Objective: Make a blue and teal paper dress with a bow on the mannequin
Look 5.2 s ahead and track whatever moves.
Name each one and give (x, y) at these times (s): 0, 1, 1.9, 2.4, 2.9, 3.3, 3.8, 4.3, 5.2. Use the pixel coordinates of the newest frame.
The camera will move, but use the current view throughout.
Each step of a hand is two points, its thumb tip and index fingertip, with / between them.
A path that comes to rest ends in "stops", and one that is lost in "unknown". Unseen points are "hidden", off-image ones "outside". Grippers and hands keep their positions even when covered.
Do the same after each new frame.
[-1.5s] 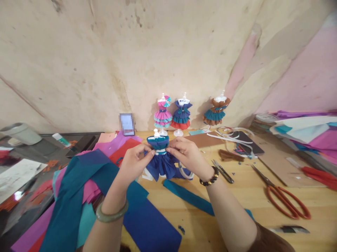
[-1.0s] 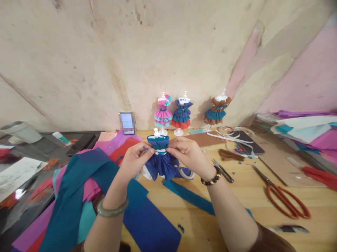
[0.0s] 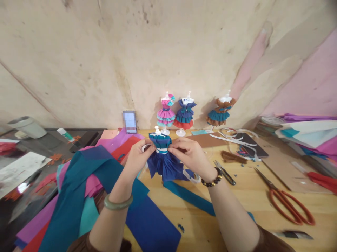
roll of white tape: (192, 175) (189, 173) (191, 175) (190, 173) hidden hidden hidden hidden (181, 178)
left hand: (157, 146)/(156, 146) (161, 148)/(158, 142) (161, 149)/(157, 143) (160, 150)/(157, 143) (155, 148)/(155, 141) (156, 145)/(152, 141) (160, 149)/(156, 143) (162, 151)/(159, 140) (160, 153)/(159, 147)
right hand: (170, 149)/(168, 153) (170, 147)/(167, 149) (170, 147)/(169, 149) (169, 149)/(171, 137) (166, 150)/(165, 134) (164, 151)/(162, 134) (162, 152)/(162, 133) (167, 155)/(163, 132) (168, 157)/(167, 134)

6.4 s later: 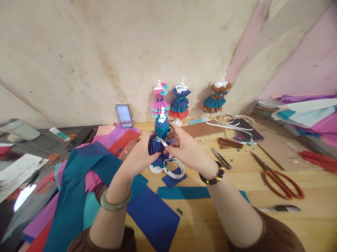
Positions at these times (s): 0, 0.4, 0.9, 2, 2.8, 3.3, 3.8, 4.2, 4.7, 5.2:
mannequin with blue and teal paper dress: (159, 141) (160, 141) (158, 137) (152, 138) (151, 138) (146, 139) (137, 135) stops
roll of white tape: (174, 169) (175, 167) (171, 166) (164, 167) (164, 169) (163, 165) (161, 165) (161, 167) (164, 169) (158, 167)
left hand: (161, 151)/(159, 135) (154, 149)/(158, 135) (161, 153)/(155, 131) (148, 147)/(147, 127) (152, 145)/(149, 130) (145, 142)/(146, 132) (136, 141)/(144, 131) (133, 142)/(142, 131) (132, 141)/(140, 130) (134, 141)/(138, 130)
right hand: (168, 148)/(164, 122) (166, 147)/(162, 123) (164, 147)/(161, 124) (156, 150)/(155, 127) (157, 148)/(153, 130) (156, 150)/(156, 126) (149, 154)/(150, 139) (145, 157)/(149, 143) (142, 155)/(144, 147) (142, 155)/(140, 155)

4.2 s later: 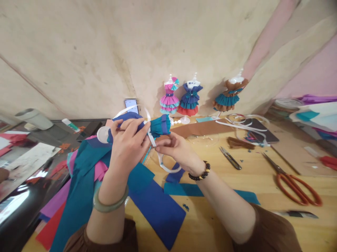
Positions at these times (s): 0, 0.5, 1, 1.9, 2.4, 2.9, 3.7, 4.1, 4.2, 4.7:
mannequin with blue and teal paper dress: (144, 129) (143, 129) (145, 130) (147, 133) (147, 135) (149, 136) (150, 137) stops
left hand: (143, 134)/(152, 124) (142, 134)/(151, 123) (144, 134)/(149, 123) (147, 134)/(148, 124) (151, 135)/(150, 125) (153, 135)/(151, 125) (154, 135)/(155, 126) stops
right hand: (155, 150)/(158, 137) (152, 148)/(153, 140) (152, 148)/(150, 148) (154, 150)/(145, 135) (156, 148)/(146, 136) (156, 148)/(150, 136) (157, 143)/(153, 135) (158, 143)/(154, 135) (158, 143)/(154, 136) (158, 144)/(151, 131)

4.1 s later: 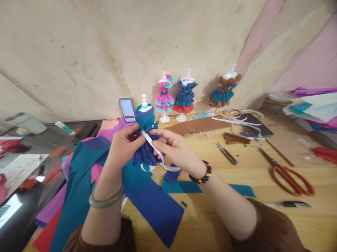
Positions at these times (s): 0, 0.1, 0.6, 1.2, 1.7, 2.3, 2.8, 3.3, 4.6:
mannequin with blue and teal paper dress: (145, 137) (145, 137) (146, 137) (147, 138) (147, 139) (151, 141) (153, 142) (156, 142) (153, 145)
roll of white tape: (170, 163) (170, 163) (170, 163) (170, 164) (172, 165) (174, 162) hidden hidden (177, 162)
left hand: (148, 135)/(150, 125) (149, 134)/(150, 125) (151, 135)/(150, 125) (151, 136)/(152, 126) (153, 135)/(153, 127) (153, 138)/(155, 131) (155, 139)/(157, 133) (161, 137)/(161, 134) (154, 141)/(156, 137)
right hand: (152, 143)/(148, 135) (152, 143)/(148, 136) (152, 144)/(146, 131) (154, 143)/(148, 139) (154, 144)/(149, 139) (160, 139)/(159, 143) (160, 137)/(163, 143) (162, 136)/(165, 143) (165, 139)/(161, 135)

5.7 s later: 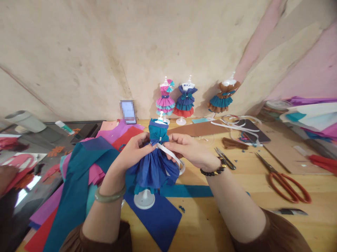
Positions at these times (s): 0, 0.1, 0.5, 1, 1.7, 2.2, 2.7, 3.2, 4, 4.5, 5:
roll of white tape: (177, 167) (177, 167) (177, 167) (176, 168) (176, 170) (179, 165) (179, 167) (176, 167) (178, 164) (189, 182) (190, 181)
left hand: (160, 144)/(160, 141) (162, 146)/(161, 141) (162, 150)/(162, 144) (164, 152)/(164, 145) (161, 149)/(161, 144) (161, 147)/(161, 145) (158, 146)/(157, 143) (155, 144)/(155, 141) (153, 142)/(153, 140) (151, 142)/(152, 140) unknown
right hand: (161, 144)/(167, 149) (161, 145)/(166, 149) (164, 153)/(164, 150) (163, 152)/(170, 157) (164, 152)/(167, 155) (167, 151)/(171, 156) (163, 153)/(166, 157) (167, 158)/(163, 153) (164, 148)/(159, 151) (164, 149)/(165, 155) (161, 149)/(164, 153)

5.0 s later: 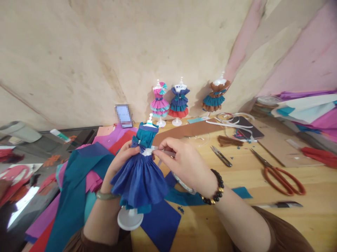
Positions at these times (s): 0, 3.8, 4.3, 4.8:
right hand: (155, 152)/(158, 156) (154, 151)/(159, 158) (155, 149)/(157, 155) (163, 152)/(166, 156)

